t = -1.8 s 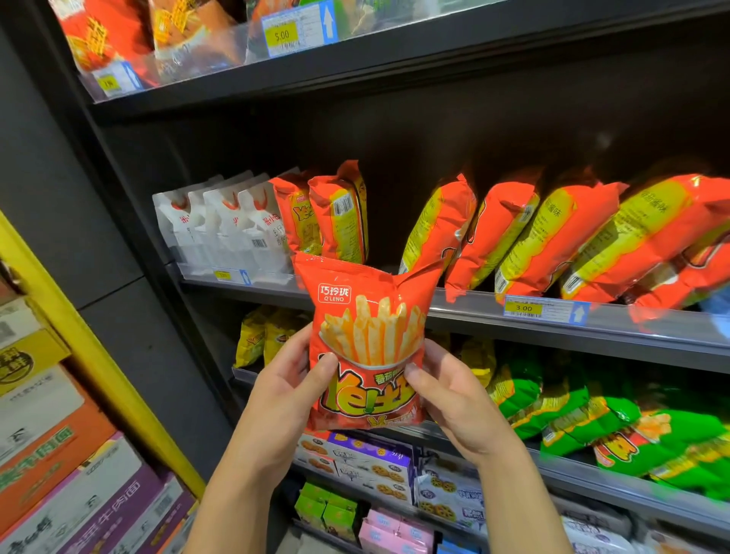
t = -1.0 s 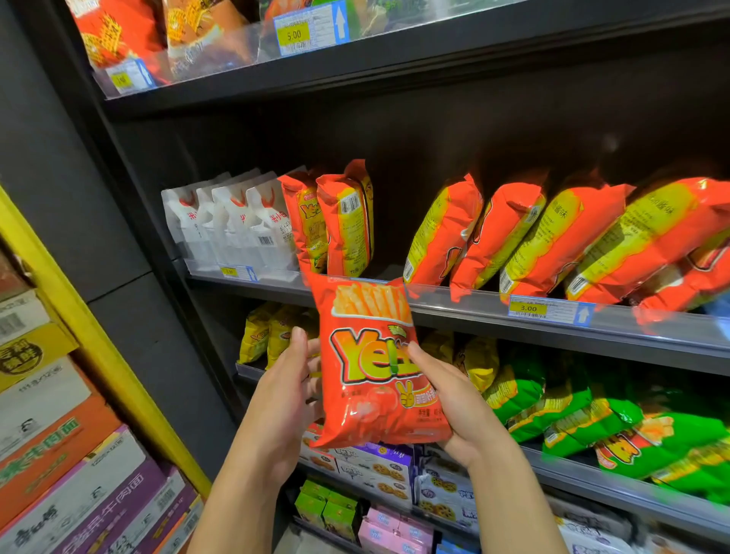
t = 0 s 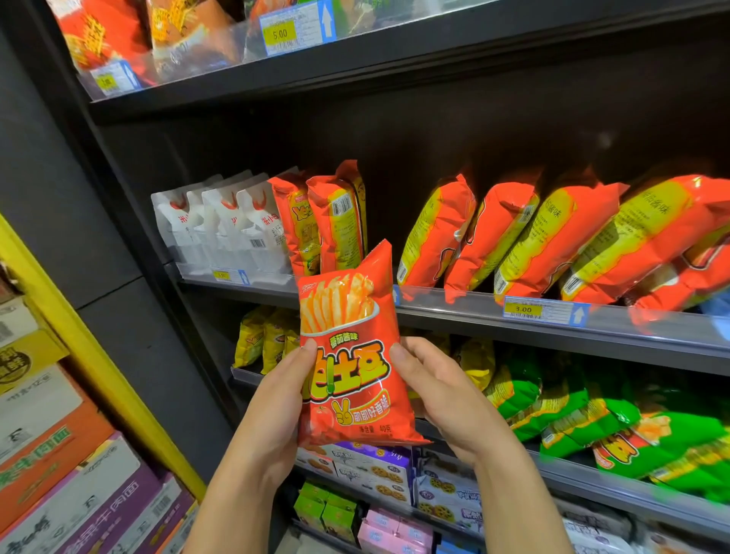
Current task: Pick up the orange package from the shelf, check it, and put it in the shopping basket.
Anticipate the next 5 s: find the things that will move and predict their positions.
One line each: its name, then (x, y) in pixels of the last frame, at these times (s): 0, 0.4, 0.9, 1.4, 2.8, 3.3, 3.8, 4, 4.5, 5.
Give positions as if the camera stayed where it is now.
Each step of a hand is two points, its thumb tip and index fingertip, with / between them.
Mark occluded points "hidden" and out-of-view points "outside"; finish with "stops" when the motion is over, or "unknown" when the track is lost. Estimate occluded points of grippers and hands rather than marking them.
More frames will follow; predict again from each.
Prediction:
orange potato-stick snack bag: (355, 352) (367, 336) (327, 249) (361, 184) (379, 216) stops
orange potato-stick snack bag: (437, 235) (437, 235) (437, 235) (437, 235) (450, 209) (409, 232) (386, 315) (390, 335) (425, 348) (377, 360)
left hand: (318, 341)/(341, 346) (350, 349)/(337, 321) (333, 272)/(315, 252) (373, 204)/(328, 188) (471, 237)/(408, 180) (417, 249)/(386, 229) (378, 325)/(378, 303) (386, 344)/(382, 325) (317, 301)/(362, 308) (361, 324)/(372, 326)
right hand: (393, 352)/(378, 346) (382, 349)/(377, 328) (378, 277)/(394, 218) (451, 219)/(415, 187) (479, 199)/(447, 165) (469, 204)/(475, 190) (407, 306)/(395, 296) (405, 325)/(396, 314) (450, 334)/(422, 336) (437, 319)/(393, 326)

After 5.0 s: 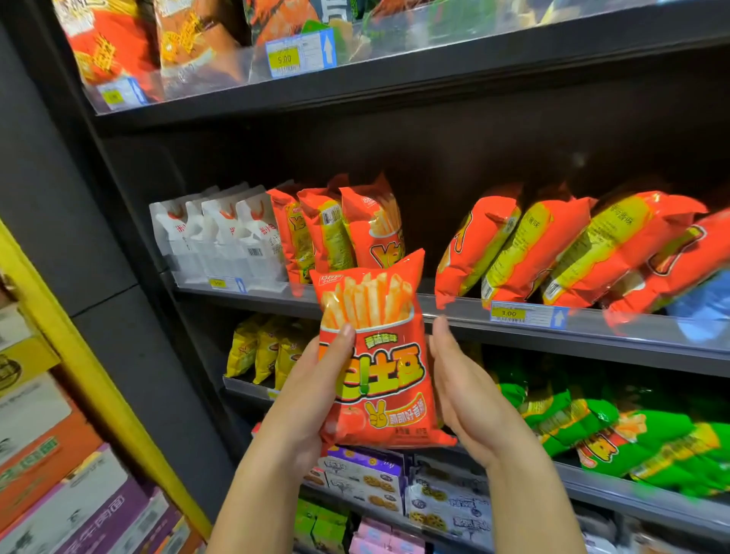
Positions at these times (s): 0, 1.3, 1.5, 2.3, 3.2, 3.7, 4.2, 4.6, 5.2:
orange potato-stick snack bag: (376, 354) (390, 370) (392, 374) (403, 344) (369, 365) (371, 350) (364, 371) (369, 357) (358, 333)
left hand: (359, 324)/(368, 328) (366, 361)/(360, 340) (366, 336)/(367, 347) (364, 324)/(351, 302) (372, 363)/(360, 337) (354, 381)/(346, 332) (342, 344)/(351, 350) (341, 350)/(355, 334) (340, 350)/(350, 325)
right hand: (430, 319)/(388, 328) (411, 377)/(396, 354) (411, 346)/(391, 360) (398, 339)/(407, 319) (398, 357)/(385, 342) (391, 386)/(396, 336) (390, 350)/(380, 358) (375, 353)/(384, 335) (385, 341)/(388, 318)

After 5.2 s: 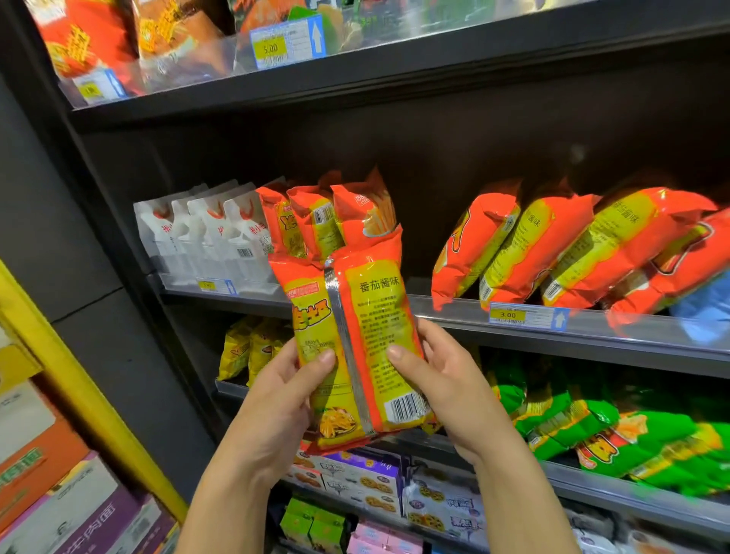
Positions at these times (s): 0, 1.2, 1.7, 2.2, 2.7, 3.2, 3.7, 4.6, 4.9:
orange potato-stick snack bag: (352, 340) (406, 209) (411, 224) (407, 231) stops
orange potato-stick snack bag: (476, 248) (476, 248) (476, 248) (489, 215) (468, 257) (484, 474) (576, 474) (573, 374) (608, 370)
left hand: (333, 358)/(344, 331) (425, 224)/(378, 212) (429, 244)/(382, 232) (504, 238)/(432, 192) (491, 282)/(420, 227) (468, 465)/(446, 388) (376, 388)/(469, 396) (526, 346)/(548, 351) (572, 355)/(559, 334)
right hand: (381, 349)/(383, 323) (510, 223)/(465, 193) (505, 218)/(461, 188) (542, 196)/(506, 156) (538, 247)/(575, 146) (545, 446)/(487, 385) (655, 456)/(546, 404) (728, 338)/(601, 348) (666, 396)/(614, 358)

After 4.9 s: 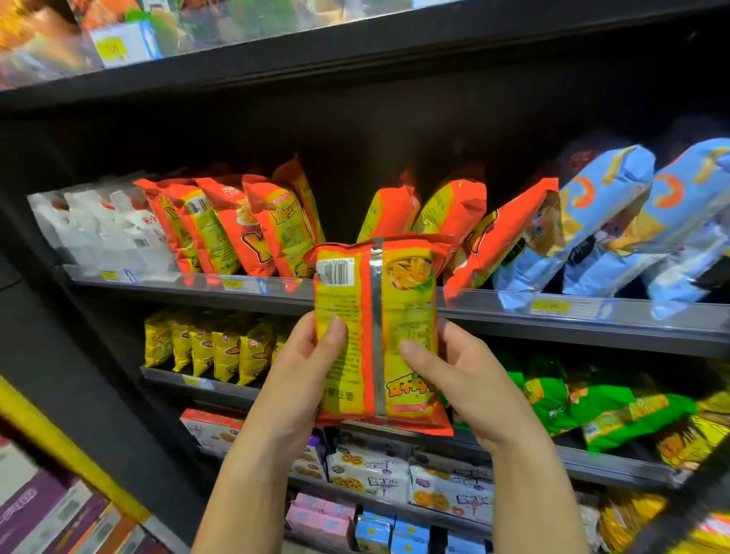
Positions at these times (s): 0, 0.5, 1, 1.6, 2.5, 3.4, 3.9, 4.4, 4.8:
orange potato-stick snack bag: (379, 334) (400, 345) (390, 372) (360, 356) (383, 357) (388, 371) (383, 358) (364, 336) (295, 269)
left hand: (343, 322)/(357, 307) (373, 371)/(366, 321) (343, 354)/(360, 351) (378, 358)/(351, 323) (365, 380)/(357, 341) (365, 370)/(365, 355) (345, 371)/(370, 352) (354, 372)/(331, 321) (280, 286)/(279, 263)
right hand: (403, 351)/(393, 324) (419, 365)/(417, 337) (425, 348)/(401, 345) (381, 364)/(379, 327) (409, 377)/(403, 347) (431, 351)/(407, 355) (414, 363)/(413, 340) (388, 353)/(394, 320) (321, 275)/(332, 246)

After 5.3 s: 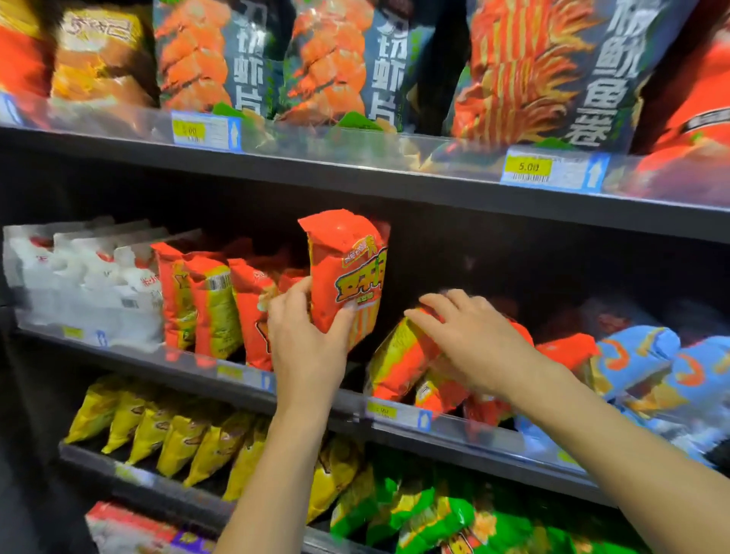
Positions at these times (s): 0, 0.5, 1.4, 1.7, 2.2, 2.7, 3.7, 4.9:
orange potato-stick snack bag: (346, 280) (348, 300) (338, 312) (343, 321) stops
orange potato-stick snack bag: (403, 356) (403, 356) (407, 339) (424, 334) (441, 349) (442, 420) (395, 450) (391, 472)
left hand: (350, 303)/(316, 278) (366, 321)/(326, 308) (356, 339)/(314, 320) (443, 377)/(405, 309) (422, 364)/(412, 335) (357, 365)/(388, 373) (373, 422)/(381, 406) (360, 457)/(362, 426)
right hand: (449, 375)/(421, 316) (455, 354)/(420, 313) (454, 330)/(436, 290) (459, 333)/(452, 287) (479, 349)/(481, 330) (458, 416)/(440, 399) (427, 464)/(411, 427) (426, 458)/(392, 444)

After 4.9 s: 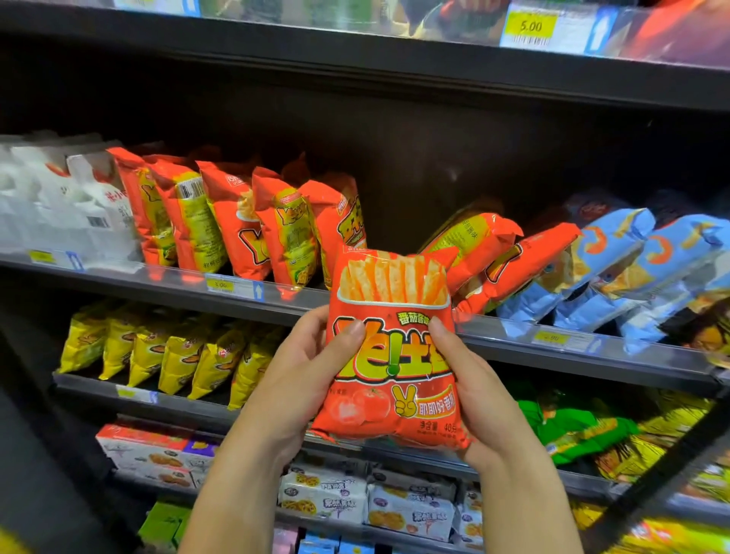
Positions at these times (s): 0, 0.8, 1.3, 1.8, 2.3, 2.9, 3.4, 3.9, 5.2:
orange potato-stick snack bag: (390, 346) (356, 318) (386, 316) (383, 320) (389, 341) (391, 335) (402, 323) (360, 225) (386, 229)
left hand: (363, 329)/(360, 311) (381, 337)/(338, 287) (354, 369)/(351, 309) (351, 353)/(353, 307) (352, 329)/(366, 322) (360, 334)/(378, 314) (394, 337)/(372, 301) (364, 231)/(334, 209) (402, 250)/(347, 237)
right hand: (423, 328)/(390, 327) (415, 327)/(411, 289) (412, 362)/(417, 318) (413, 347)/(412, 315) (431, 320)/(406, 319) (399, 352)/(396, 307) (424, 349)/(424, 311) (437, 284)/(441, 226) (513, 263)/(481, 229)

